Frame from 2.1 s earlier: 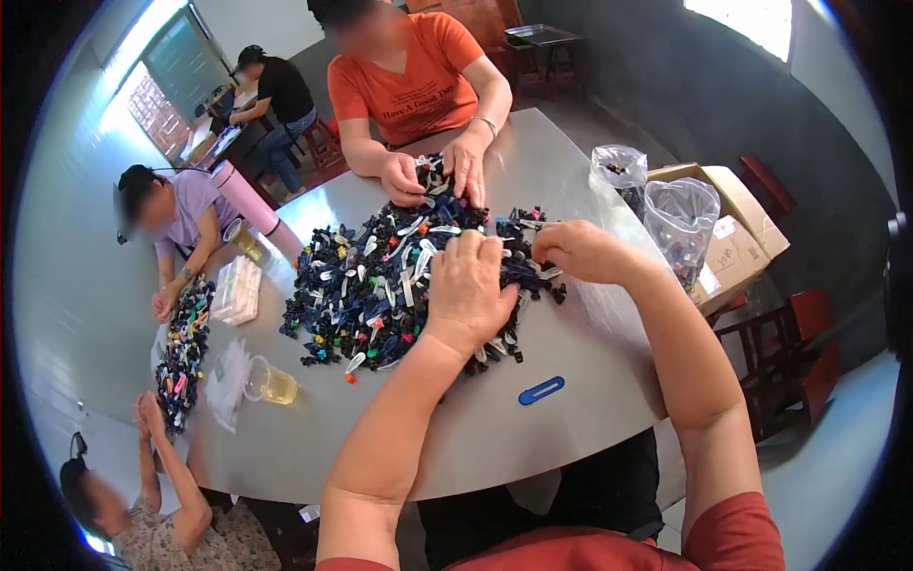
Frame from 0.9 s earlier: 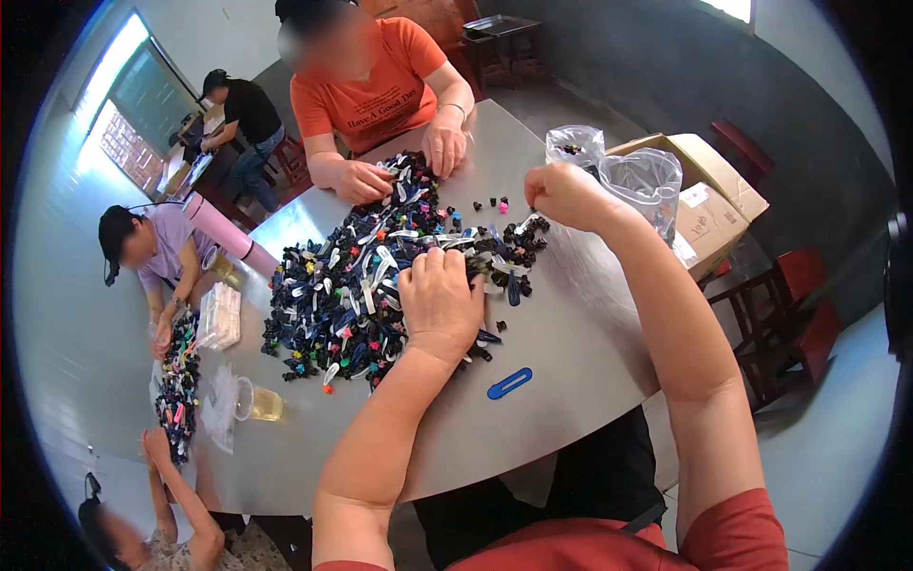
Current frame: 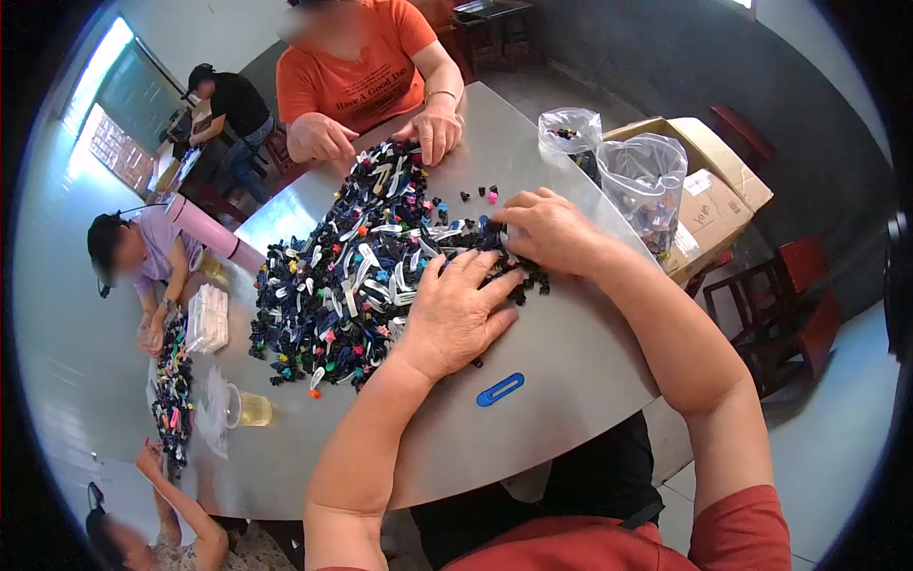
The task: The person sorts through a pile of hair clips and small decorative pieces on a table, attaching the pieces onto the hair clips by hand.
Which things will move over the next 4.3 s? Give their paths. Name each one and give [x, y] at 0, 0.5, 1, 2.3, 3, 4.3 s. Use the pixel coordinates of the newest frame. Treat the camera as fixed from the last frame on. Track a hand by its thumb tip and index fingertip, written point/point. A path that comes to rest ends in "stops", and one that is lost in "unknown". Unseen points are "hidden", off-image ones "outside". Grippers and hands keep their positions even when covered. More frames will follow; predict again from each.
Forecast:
left hand: [511, 313]/[516, 273] [502, 302]/[501, 265] [496, 291]/[485, 250] [482, 271]/[468, 231] [458, 262]/[465, 253] [469, 266]/[474, 254]
right hand: [514, 235]/[501, 214] [516, 232]/[496, 214] [554, 211]/[547, 206] [520, 214]/[514, 211] [521, 250]/[520, 236] [496, 255]/[490, 248]

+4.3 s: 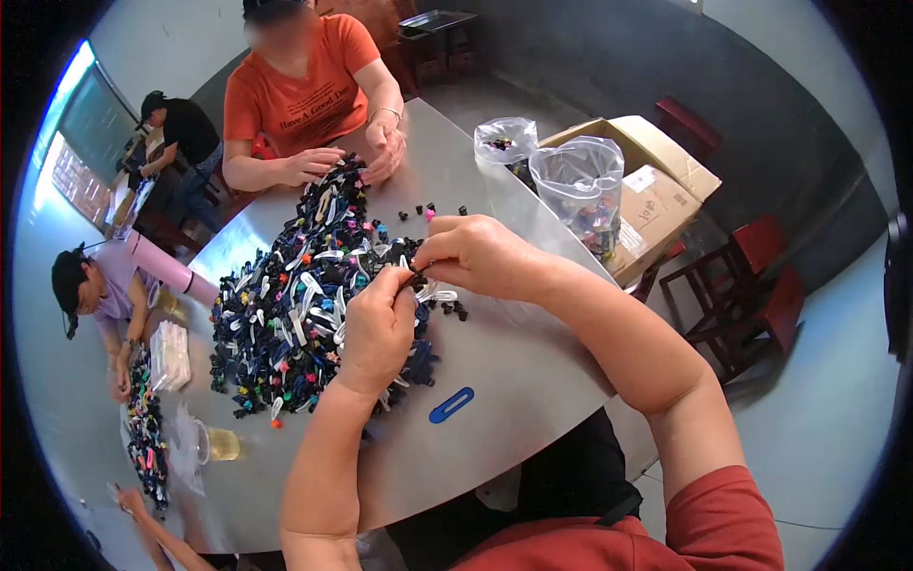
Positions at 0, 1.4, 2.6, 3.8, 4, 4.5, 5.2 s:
navy blue hair clip: [439, 239] [439, 239] [439, 239] [449, 230] [500, 147] hidden hidden
left hand: [406, 287]/[411, 274] [425, 310]/[422, 293] [388, 280]/[396, 276] [405, 289]/[406, 284] [404, 289]/[405, 285] [406, 287]/[406, 285] [393, 281]/[396, 274]
right hand: [431, 274]/[426, 267] [462, 273]/[461, 266] [574, 152]/[570, 141] [460, 230]/[452, 227] [523, 155]/[509, 149] [573, 146]/[568, 140] [447, 269]/[445, 260]

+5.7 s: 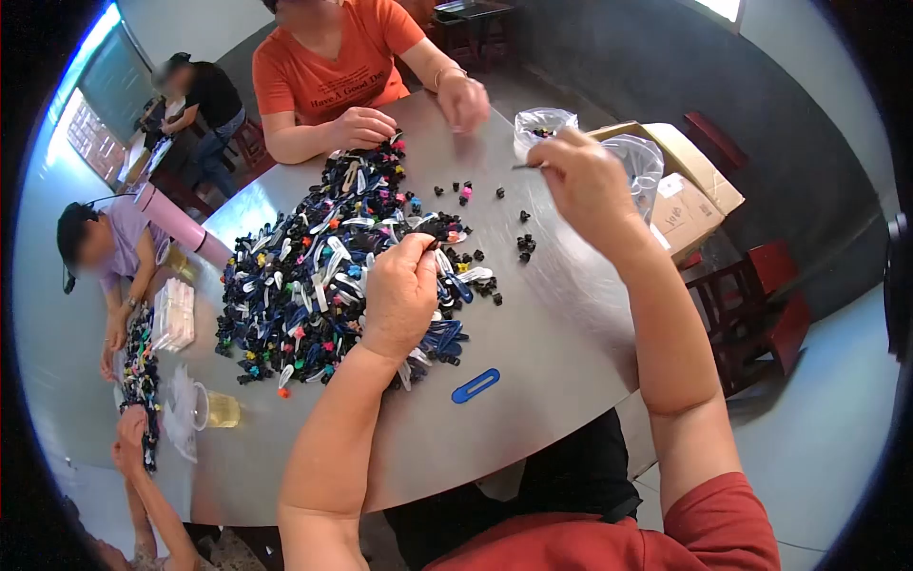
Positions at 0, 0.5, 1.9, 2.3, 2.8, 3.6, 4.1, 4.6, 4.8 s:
left hand: [430, 253]/[433, 248] [430, 254]/[435, 248] [447, 256]/[443, 249] [440, 258]/[442, 255] [437, 260]/[442, 250] [438, 262]/[438, 240] [446, 258]/[440, 249] [456, 274]/[452, 248] [455, 274]/[451, 250]
right hand: [546, 165]/[535, 161] [639, 133]/[633, 128] [471, 259]/[476, 249] [480, 234]/[481, 226] [621, 155]/[624, 150] [457, 261]/[455, 245] [459, 250]/[459, 237] [639, 169]/[634, 163] [647, 158]/[639, 157]

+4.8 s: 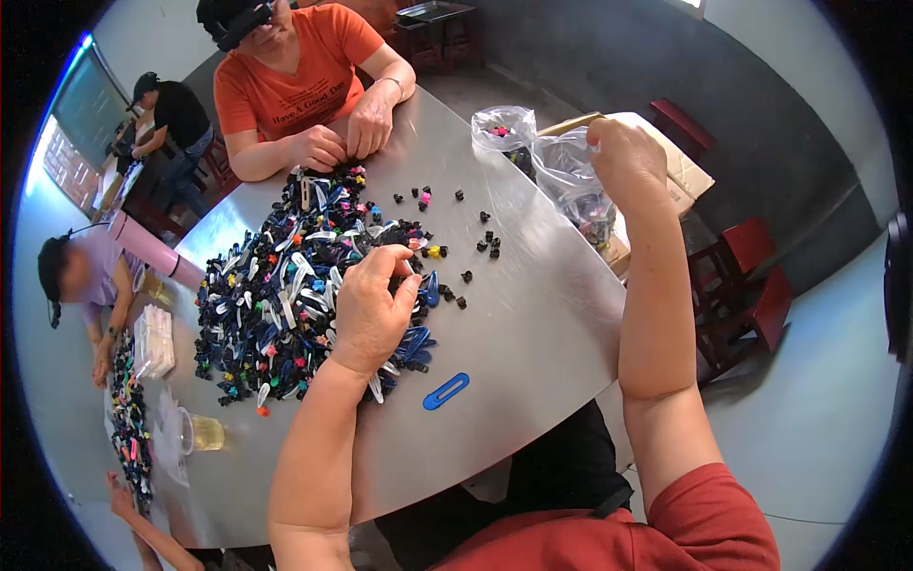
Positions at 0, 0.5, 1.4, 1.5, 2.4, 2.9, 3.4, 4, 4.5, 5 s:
left hand: [416, 281]/[410, 258] [420, 282]/[413, 264] [420, 292]/[414, 288] [419, 294]/[411, 293] [417, 296]/[410, 295] [414, 292]/[417, 260] [421, 297]/[437, 273] [419, 296]/[427, 273] [415, 274]/[408, 262] [408, 267]/[405, 275]
right hand: [605, 147]/[597, 147] [476, 225]/[485, 214] [446, 274]/[443, 216] [440, 259]/[445, 215] [434, 254]/[428, 243] [472, 274]/[479, 238] [435, 213]/[439, 196] [424, 203]/[428, 191] [429, 268]/[424, 261] [529, 155]/[510, 136]

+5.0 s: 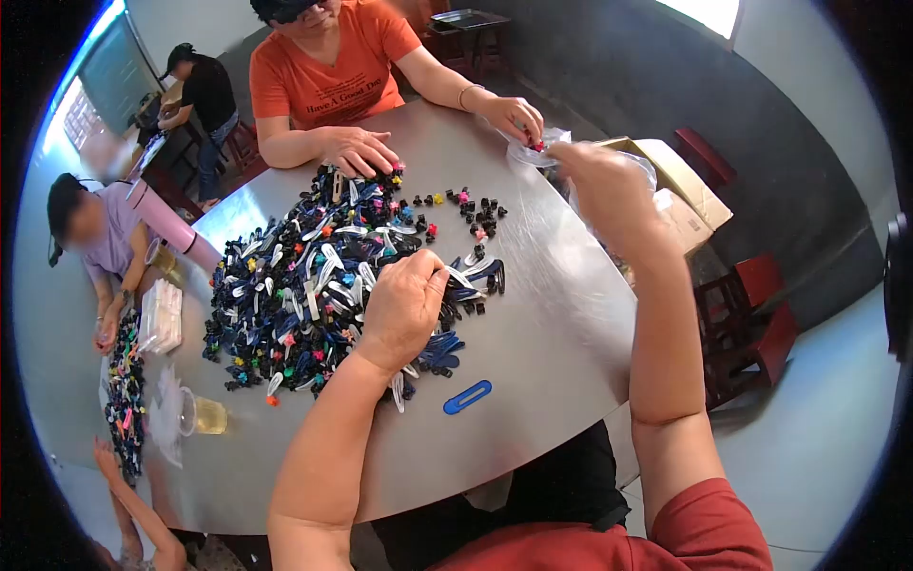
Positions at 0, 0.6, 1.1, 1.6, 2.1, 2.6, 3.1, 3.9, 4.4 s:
left hand: [443, 271]/[438, 279] [437, 272]/[441, 270] [438, 273]/[440, 270] [434, 270]/[435, 263] [435, 273]/[436, 266] [431, 269]/[435, 262] [452, 278]/[445, 248] [458, 294]/[450, 276] [445, 300]/[444, 291]
right hand: [571, 174]/[554, 154] [485, 269]/[471, 260] [486, 228]/[476, 219] [482, 248]/[481, 242] [548, 179]/[544, 177] [517, 196]/[516, 192] [473, 250]/[463, 237] [610, 160]/[609, 155] [467, 271]/[461, 264]

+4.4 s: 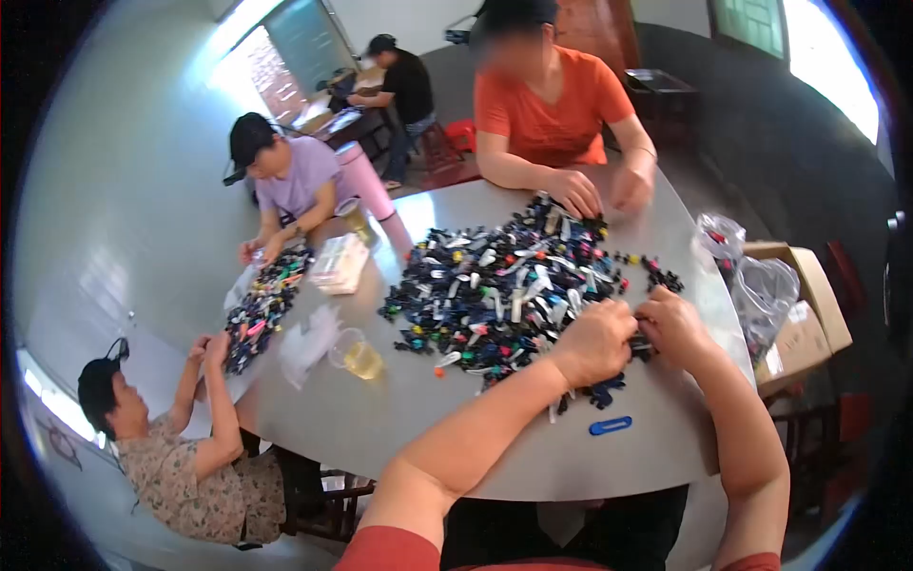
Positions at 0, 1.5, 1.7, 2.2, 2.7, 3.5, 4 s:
long black hair clip: [670, 337] [670, 337] [670, 337] [655, 328] [686, 289] hidden hidden
left hand: [624, 343]/[625, 335] [626, 311]/[622, 314] [625, 314]/[623, 315] [632, 327]/[636, 323] [632, 330]/[636, 325] [630, 320]/[631, 319] [638, 340]/[637, 326]
right hand: [643, 326]/[640, 320] [770, 267]/[771, 262] [715, 295]/[714, 284] [667, 326]/[668, 323] [692, 298]/[685, 294] [676, 299]/[677, 290] [666, 302]/[665, 297]

